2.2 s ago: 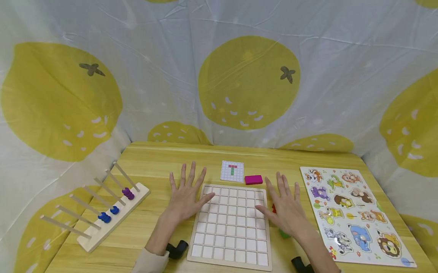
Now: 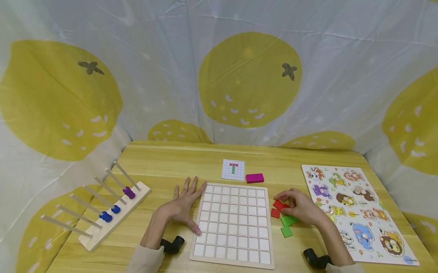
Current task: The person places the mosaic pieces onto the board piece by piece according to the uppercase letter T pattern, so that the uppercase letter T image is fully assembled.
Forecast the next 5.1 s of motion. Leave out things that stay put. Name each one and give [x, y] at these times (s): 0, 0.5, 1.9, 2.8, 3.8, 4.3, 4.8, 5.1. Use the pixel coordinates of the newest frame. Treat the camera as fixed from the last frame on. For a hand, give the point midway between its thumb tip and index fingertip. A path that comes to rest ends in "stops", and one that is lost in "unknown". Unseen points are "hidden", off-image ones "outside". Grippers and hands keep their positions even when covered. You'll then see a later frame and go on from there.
red square mosaic tile: [279, 205] [277, 205] [246, 200] stops
right hand: [273, 206] [274, 207] [243, 203] [240, 203] [245, 201] [265, 207] [270, 216] [269, 217]

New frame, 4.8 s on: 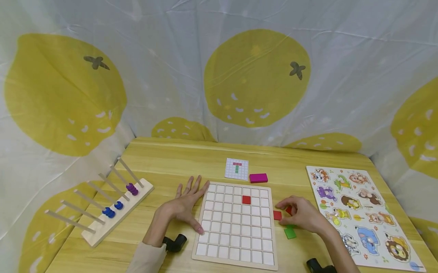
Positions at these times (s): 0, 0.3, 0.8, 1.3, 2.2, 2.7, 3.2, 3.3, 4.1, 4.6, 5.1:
red square mosaic tile: [277, 215] [277, 215] [277, 214] [278, 210] [248, 194] [239, 198] stops
right hand: [273, 217] [273, 218] [273, 217] [274, 214] [244, 197] [234, 200] [232, 201] [232, 201] [238, 195] [270, 199] [280, 206]

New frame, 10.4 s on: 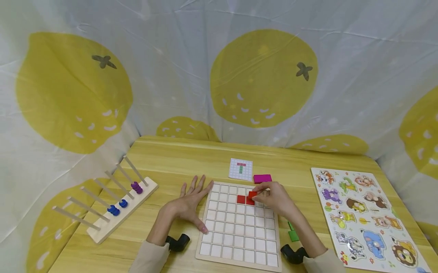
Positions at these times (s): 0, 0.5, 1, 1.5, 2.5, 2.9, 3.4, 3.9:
red square mosaic tile: [253, 195] [236, 197] [233, 197] stops
right hand: [249, 197] [232, 198] [229, 200] [228, 200] [228, 200] [227, 200] [235, 200] [268, 205]

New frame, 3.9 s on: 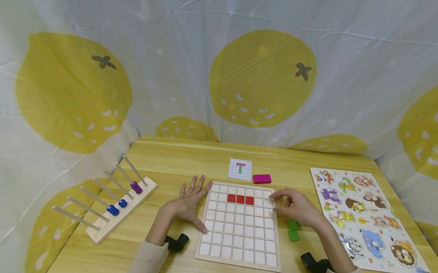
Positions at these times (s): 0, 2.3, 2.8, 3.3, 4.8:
green square mosaic tile: hidden [300, 218] [299, 216] [297, 211] [246, 204]
right hand: [267, 204] [293, 221] [292, 219] [290, 213] [240, 207]

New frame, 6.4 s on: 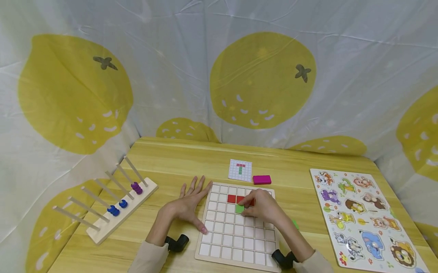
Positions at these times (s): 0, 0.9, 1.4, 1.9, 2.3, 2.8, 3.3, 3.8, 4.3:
green square mosaic tile: [295, 224] [295, 224] [295, 224] [295, 224] [295, 224] [295, 224] [293, 223] [292, 218] [283, 213]
right hand: [236, 212] [246, 206] [282, 215] [287, 223] [287, 224] [287, 225] [287, 225] [287, 221] [278, 216]

